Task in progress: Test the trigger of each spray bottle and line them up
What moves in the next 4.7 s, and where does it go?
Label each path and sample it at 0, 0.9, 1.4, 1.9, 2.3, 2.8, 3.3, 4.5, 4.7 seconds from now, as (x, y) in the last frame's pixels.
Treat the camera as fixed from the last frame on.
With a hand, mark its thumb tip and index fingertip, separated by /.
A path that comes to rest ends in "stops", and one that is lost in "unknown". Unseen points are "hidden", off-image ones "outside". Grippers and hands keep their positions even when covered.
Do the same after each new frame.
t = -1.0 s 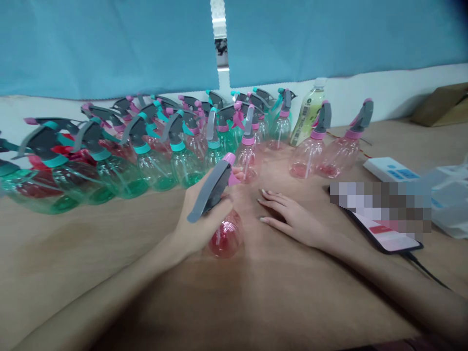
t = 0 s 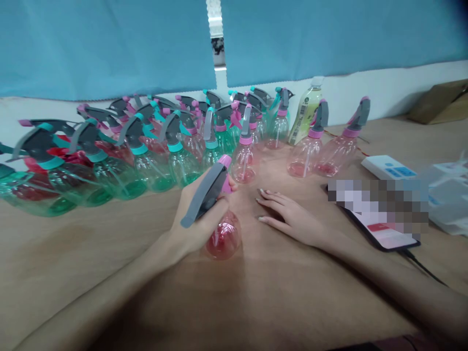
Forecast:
left hand: (224, 200)/(228, 195) (225, 198)/(232, 183) (230, 200)/(234, 175) (227, 199)/(233, 173) (226, 198)/(231, 182) (226, 200)/(228, 193) unknown

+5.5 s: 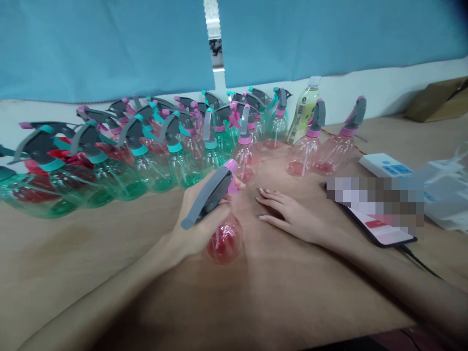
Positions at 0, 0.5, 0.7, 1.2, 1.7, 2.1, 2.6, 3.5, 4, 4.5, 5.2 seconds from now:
pink spray bottle with grey head: (222, 225) (224, 225) (226, 224) (266, 212) (307, 200) (283, 162) (275, 149) stops
pink spray bottle with grey head: (306, 145) (306, 145) (306, 145) (306, 145) (306, 145) (306, 145) (306, 145) (306, 145) (305, 146) (311, 180) (237, 210)
left hand: (226, 204)/(235, 195) (240, 201)/(241, 176) (238, 200)/(239, 170) (285, 188)/(277, 165) (340, 202)/(304, 153) (263, 204)/(259, 188) (263, 213)/(266, 200) (305, 197)/(311, 191) (313, 198)/(317, 193) (317, 185)/(305, 158) (245, 194)/(244, 175)
right hand: (262, 220)/(255, 201) (262, 219)/(256, 201) (266, 227)/(258, 204) (283, 250)/(272, 204) (296, 224)/(294, 200) (274, 176)/(285, 152) (267, 160)/(280, 144) (316, 150)/(325, 133) (302, 146)/(312, 138) (311, 185)/(314, 168) (234, 252)/(239, 197)

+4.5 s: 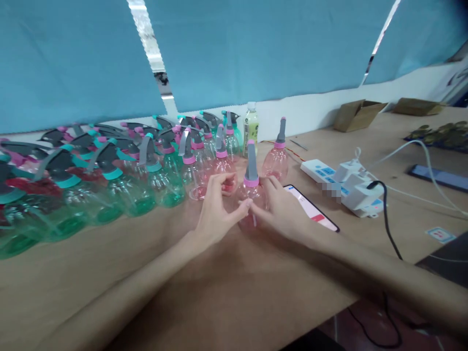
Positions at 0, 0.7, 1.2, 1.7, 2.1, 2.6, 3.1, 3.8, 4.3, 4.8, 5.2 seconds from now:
pink spray bottle with grey head: (252, 195) (174, 239) (165, 243) (155, 247) (151, 248) (158, 246) (160, 246) (155, 248) (151, 249) (157, 246) (159, 246)
left hand: (250, 201)/(237, 178) (179, 220)/(178, 201) unknown
right hand: (248, 200)/(253, 184) (171, 285)/(182, 223) (201, 264)/(203, 227) (203, 262)/(202, 229) (203, 260)/(203, 229) (203, 260)/(202, 230) (204, 259)/(202, 230) stops

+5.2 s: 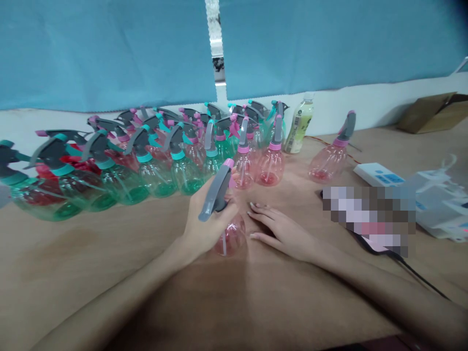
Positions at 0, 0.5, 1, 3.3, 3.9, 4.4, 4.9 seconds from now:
left hand: (230, 202)/(236, 178) (230, 202)/(232, 194) (232, 202)/(232, 190) (230, 201)/(234, 189) (232, 199)/(236, 180) (232, 198)/(235, 182) (231, 198)/(233, 188)
right hand: (252, 239)/(247, 214) (252, 238)/(246, 214) (253, 238)/(247, 214) (254, 238)/(247, 214) (253, 238)/(249, 214) (260, 226)/(257, 224) (260, 225)/(259, 222)

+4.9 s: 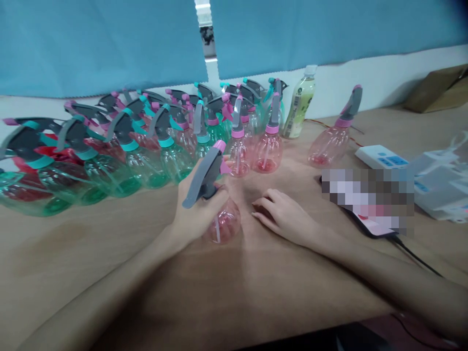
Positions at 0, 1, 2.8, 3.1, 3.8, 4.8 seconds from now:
left hand: (222, 187)/(225, 176) (225, 187)/(224, 187) (221, 192)/(223, 182) (222, 190)/(228, 173) (226, 188)/(229, 162) (222, 193)/(221, 193)
right hand: (256, 214)/(255, 211) (253, 219)/(248, 202) stops

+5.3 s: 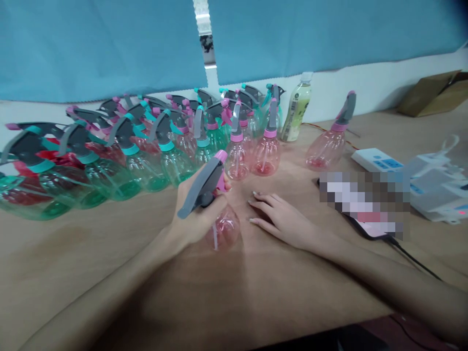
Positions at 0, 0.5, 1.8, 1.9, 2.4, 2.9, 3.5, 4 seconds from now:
pink spray bottle with grey head: (219, 213) (224, 209) (311, 156) (305, 153) (296, 141) stops
left hand: (223, 195)/(225, 190) (229, 189)/(231, 175) (328, 156)/(311, 130) (307, 169)/(296, 149) (284, 197)/(289, 194) (289, 195)/(295, 191) (300, 190)/(309, 184) (299, 191)/(307, 186)
right hand: (253, 221)/(248, 204) (255, 224)/(250, 207) (305, 168)/(313, 150) (299, 162)/(313, 143) (288, 150)/(304, 136) (304, 145)/(309, 142) (321, 139)/(341, 126) unknown

